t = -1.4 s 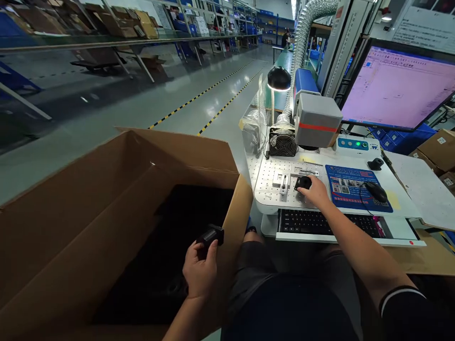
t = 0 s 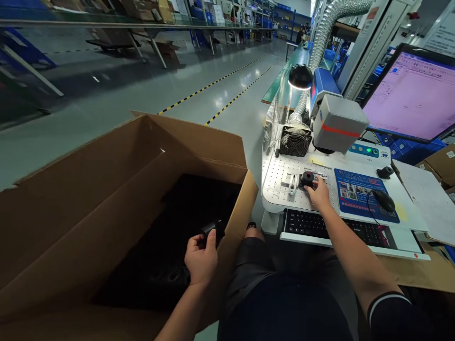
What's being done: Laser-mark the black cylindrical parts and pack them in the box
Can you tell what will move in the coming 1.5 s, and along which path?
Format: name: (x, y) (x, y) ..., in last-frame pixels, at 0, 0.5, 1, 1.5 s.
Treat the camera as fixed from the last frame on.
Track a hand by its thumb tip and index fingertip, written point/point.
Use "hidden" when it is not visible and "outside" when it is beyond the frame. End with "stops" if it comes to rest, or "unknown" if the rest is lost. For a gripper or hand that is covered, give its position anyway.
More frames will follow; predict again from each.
right hand: (307, 186)/(316, 176) (325, 233)/(325, 218) (322, 230)/(323, 216) (308, 186)/(316, 177)

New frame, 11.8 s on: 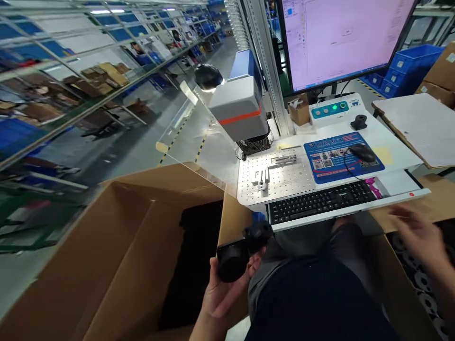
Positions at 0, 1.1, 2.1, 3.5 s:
black cylindrical part: (257, 236) (272, 169) stops
black cylindrical part: (232, 260) (200, 256) (202, 256) (206, 253)
left hand: (213, 250)/(251, 242) (192, 255)/(204, 253) (196, 254)/(205, 251) (201, 251)/(208, 260)

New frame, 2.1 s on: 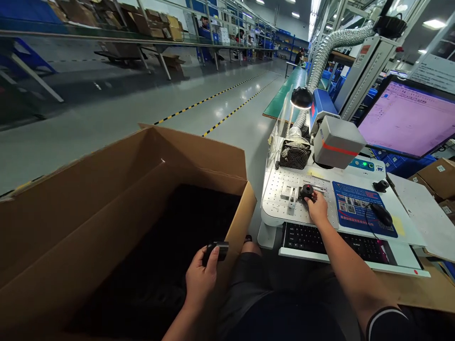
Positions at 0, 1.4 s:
left hand: (217, 247)/(216, 247) (219, 245)/(215, 258)
right hand: (307, 198)/(311, 192) (326, 255)/(324, 239)

